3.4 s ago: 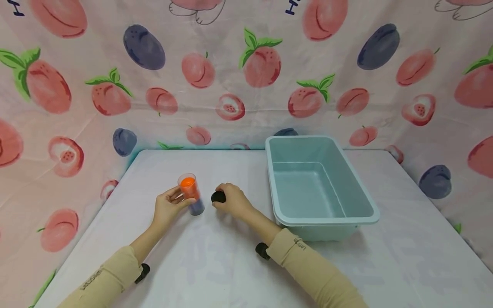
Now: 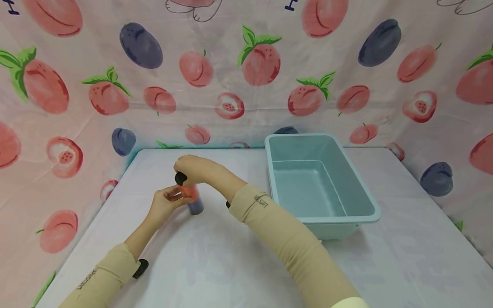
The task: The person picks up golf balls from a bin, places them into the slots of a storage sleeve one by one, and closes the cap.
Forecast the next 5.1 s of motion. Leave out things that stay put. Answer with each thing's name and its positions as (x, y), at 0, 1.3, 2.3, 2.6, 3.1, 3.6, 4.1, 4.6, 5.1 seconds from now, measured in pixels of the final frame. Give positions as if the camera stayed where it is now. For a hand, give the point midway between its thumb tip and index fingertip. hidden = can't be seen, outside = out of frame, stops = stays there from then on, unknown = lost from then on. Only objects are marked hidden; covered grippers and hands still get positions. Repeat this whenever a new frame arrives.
left hand: (192, 192) (194, 193) (181, 183) (177, 185) (181, 194) (182, 194) (182, 193) (184, 189) (168, 188)
right hand: (186, 180) (187, 181) (199, 178) (204, 181) (202, 184) (203, 183) (203, 185) (216, 182) (275, 160)

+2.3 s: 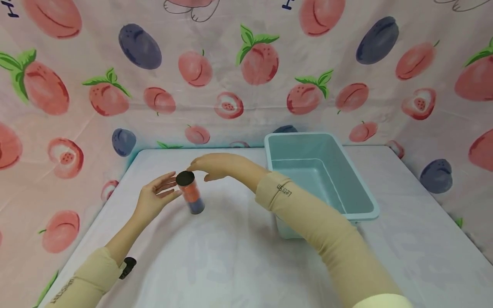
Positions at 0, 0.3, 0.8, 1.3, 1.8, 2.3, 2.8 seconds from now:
left hand: (181, 182) (176, 185) (181, 193) (182, 193) (182, 192) (183, 188) (168, 188)
right hand: (199, 177) (203, 181) (202, 183) (202, 183) (203, 184) (215, 181) (274, 159)

